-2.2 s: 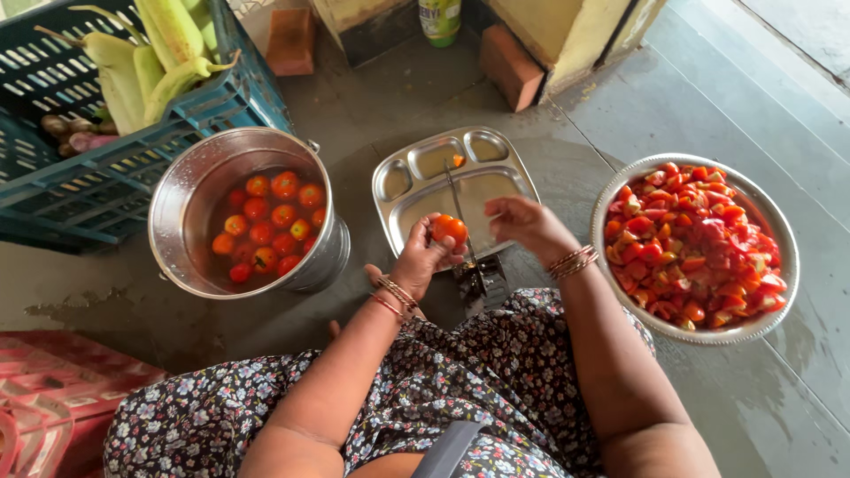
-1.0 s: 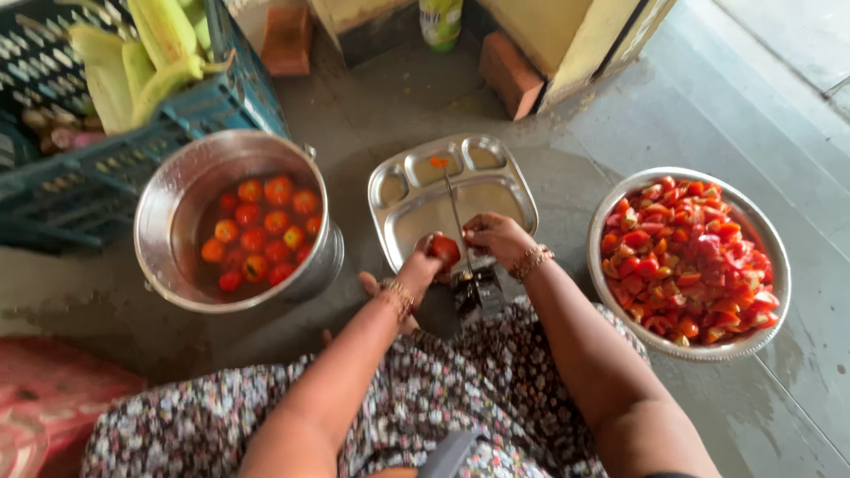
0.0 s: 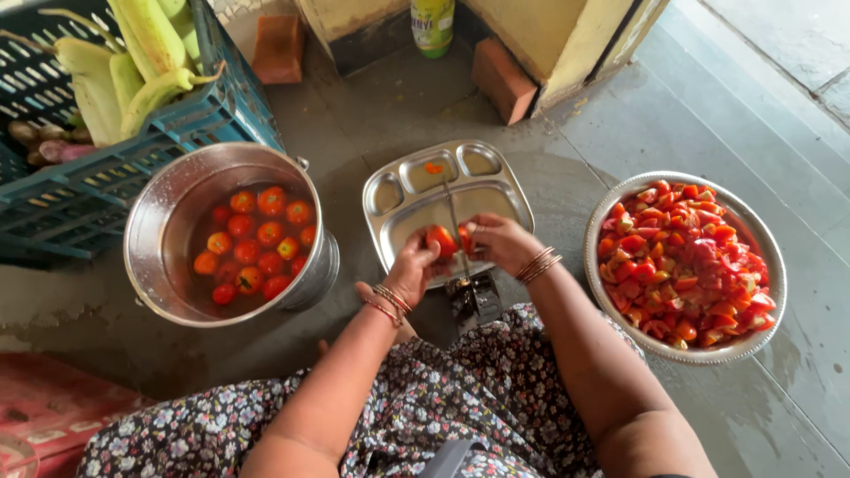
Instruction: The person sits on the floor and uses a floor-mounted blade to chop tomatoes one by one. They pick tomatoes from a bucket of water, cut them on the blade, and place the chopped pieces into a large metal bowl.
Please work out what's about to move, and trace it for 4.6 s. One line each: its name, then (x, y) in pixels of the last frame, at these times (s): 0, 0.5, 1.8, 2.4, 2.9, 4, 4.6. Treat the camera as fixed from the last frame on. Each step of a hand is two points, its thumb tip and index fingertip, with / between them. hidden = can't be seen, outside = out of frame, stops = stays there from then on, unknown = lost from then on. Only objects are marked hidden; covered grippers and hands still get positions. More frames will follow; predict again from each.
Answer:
orange-red tomato: (446, 240) (454, 222) (459, 232) (456, 229) (456, 218) (453, 221) (459, 214)
left hand: (436, 240)/(439, 229) (451, 229)/(449, 212) (453, 223)/(456, 228) (451, 242)/(449, 213) (456, 227)/(452, 208) (445, 219)/(444, 206) (458, 216)/(452, 211)
right hand: (468, 228)/(460, 229) (473, 219)/(466, 207) (469, 218)/(461, 221) (466, 221)/(462, 214) (471, 215)/(462, 212) (479, 208)/(474, 205) (473, 214)/(467, 215)

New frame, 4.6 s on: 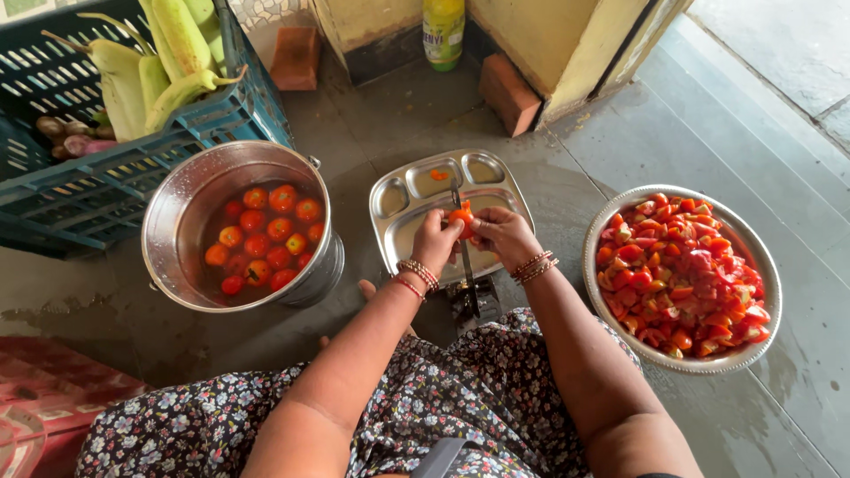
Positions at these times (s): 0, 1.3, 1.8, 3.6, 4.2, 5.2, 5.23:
orange-red tomato: (462, 219) (459, 217) (464, 212) hidden (478, 233) stops
red tomato: hidden hidden hidden hidden hidden (304, 188) (326, 187)
left hand: (461, 221)/(455, 216) (457, 216)/(452, 213) (459, 214)/(456, 212) (480, 141)/(492, 97) (295, 211)/(294, 202) (308, 210)/(300, 183) (330, 218)/(320, 184)
right hand: (475, 219)/(469, 220) (473, 220)/(468, 217) (473, 215)/(468, 207) (521, 228)/(517, 214) (509, 225)/(504, 211) (501, 224)/(495, 214) (496, 222)/(491, 210)

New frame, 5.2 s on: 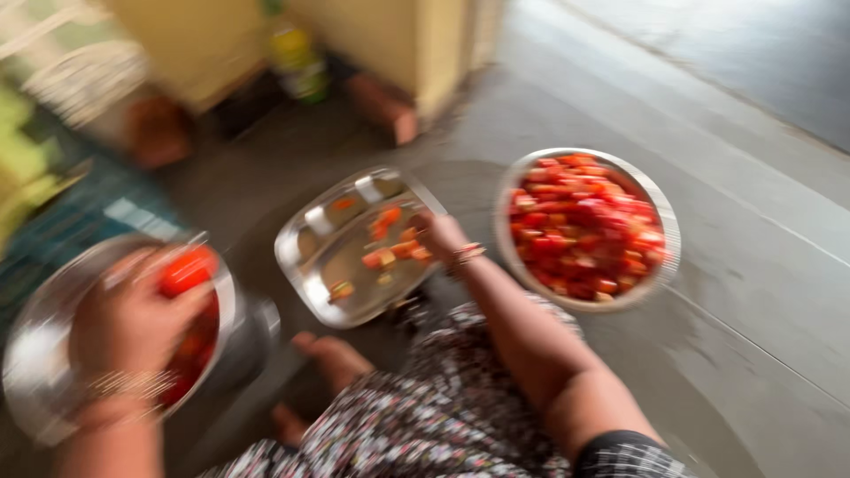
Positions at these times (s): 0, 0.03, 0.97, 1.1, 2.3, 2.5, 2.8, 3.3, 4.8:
red tomato: (186, 271) (208, 263) (375, 240) (378, 248) (374, 250) (383, 257) (374, 268) (378, 259) (373, 251)
left hand: (200, 292)/(179, 267) (224, 293)/(200, 263) (375, 248)/(364, 234) (378, 252)/(366, 240) (371, 252)/(372, 252) (372, 253)/(381, 260) (379, 264)/(391, 265) (371, 253)/(372, 250) (376, 257)/(373, 244)
right hand: (416, 232)/(408, 225) (410, 233)/(403, 223) (386, 239)/(384, 242) (388, 245)/(387, 252) (385, 245)/(381, 242) (388, 249)/(386, 253) (386, 256)/(382, 258) (389, 250)/(388, 247) (389, 242)/(383, 239)

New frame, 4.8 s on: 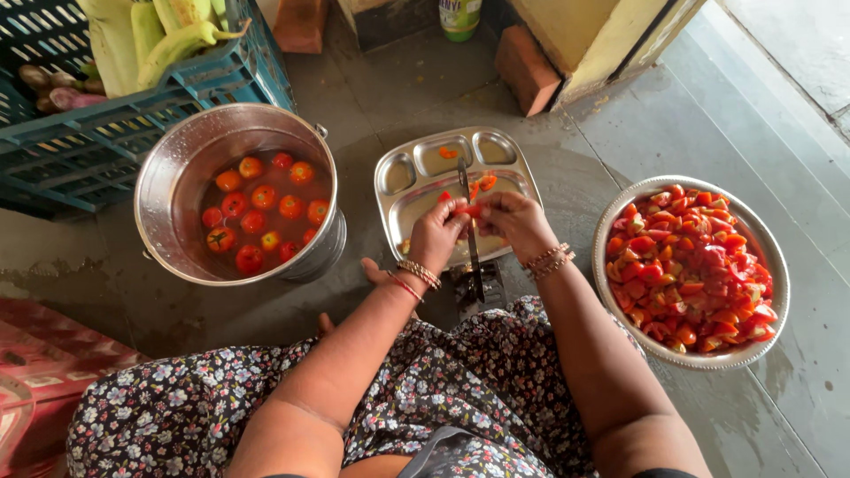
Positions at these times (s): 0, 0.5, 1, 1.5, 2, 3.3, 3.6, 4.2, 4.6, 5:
red tomato: (466, 208) (455, 225) (472, 203) (445, 225) (436, 227) (463, 224) (459, 212) (460, 223) (464, 208) (463, 205)
left hand: (467, 215)/(468, 202) (456, 219)/(463, 223) (470, 203)/(468, 204) (439, 222)/(443, 209) (444, 234)/(440, 225) (450, 208)/(461, 210) (465, 222)/(463, 212) (460, 223)/(460, 221) (465, 211)/(462, 208) (468, 209)/(463, 205)
right hand: (486, 206)/(480, 201) (476, 217)/(474, 218) (483, 201)/(479, 197) (496, 212)/(491, 196) (500, 207)/(497, 198) (481, 214)/(471, 202) (475, 212)/(473, 199) (479, 210)/(478, 213) (479, 202)/(473, 200) (481, 203)/(475, 197)

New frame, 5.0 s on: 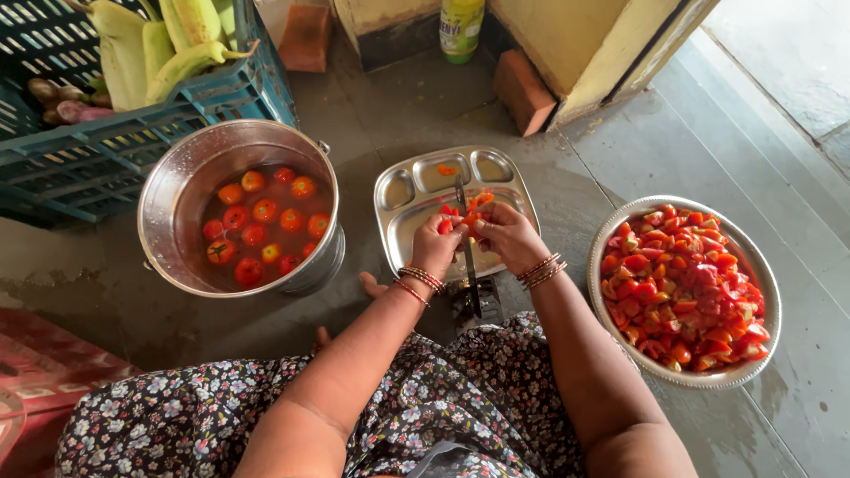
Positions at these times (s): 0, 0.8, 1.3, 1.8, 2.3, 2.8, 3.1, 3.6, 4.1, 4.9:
red tomato: (461, 222) (440, 241) (464, 223) (460, 241) (468, 223) (458, 238) stops
left hand: (466, 226)/(461, 221) (436, 226)/(446, 233) (467, 228)/(462, 215) (455, 233)/(462, 235) (461, 217)/(462, 218) (429, 219)/(436, 211) (333, 182)/(338, 178) (301, 228)/(284, 196) (251, 166)/(251, 174) (416, 263)/(414, 259)
right hand: (479, 220)/(473, 214) (496, 216)/(493, 205) (476, 222)/(476, 221) (467, 236)/(471, 236) (476, 221)/(472, 214) (488, 220)/(481, 202) (501, 216)/(500, 206) (504, 220)/(503, 210) stops

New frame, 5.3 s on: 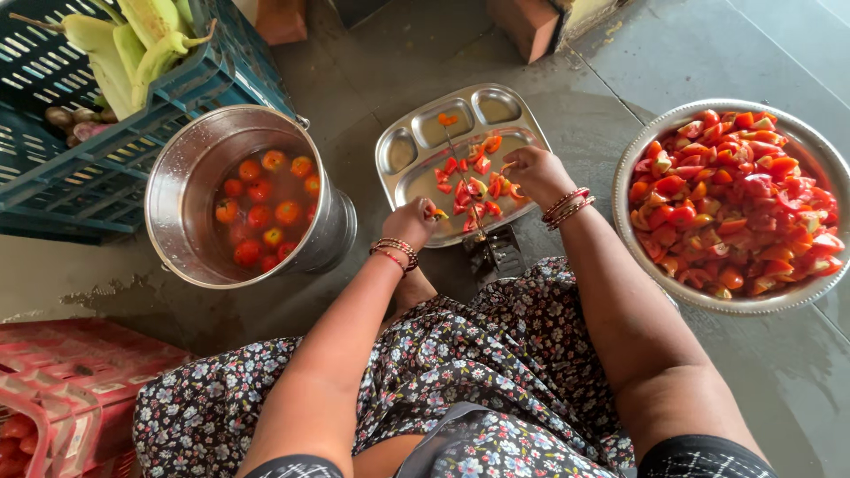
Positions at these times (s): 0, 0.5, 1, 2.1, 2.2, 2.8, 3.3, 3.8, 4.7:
small red tomato: hidden hidden hidden (460, 208) (461, 216) hidden hidden (452, 217) (430, 222)
yellow-green tomato piece: (437, 212) (475, 191) (471, 177) (466, 171) (465, 180) (468, 182) (465, 172) (454, 183) (434, 195)
left hand: (434, 216)/(431, 210) (468, 192)/(462, 181) (466, 185)/(464, 165) (460, 168)/(468, 170) (461, 176)/(471, 183) (470, 186)/(469, 174) (468, 180)/(467, 165) (456, 189)/(454, 168) (433, 186)/(435, 193)
right hand: (506, 174)/(506, 160) (485, 202)/(471, 183) (485, 175)/(477, 171) (473, 167)/(468, 166) (478, 173)/(472, 174) (486, 182)/(479, 173) (481, 176)/(476, 167) (486, 190)/(481, 183) (526, 173)/(520, 174)

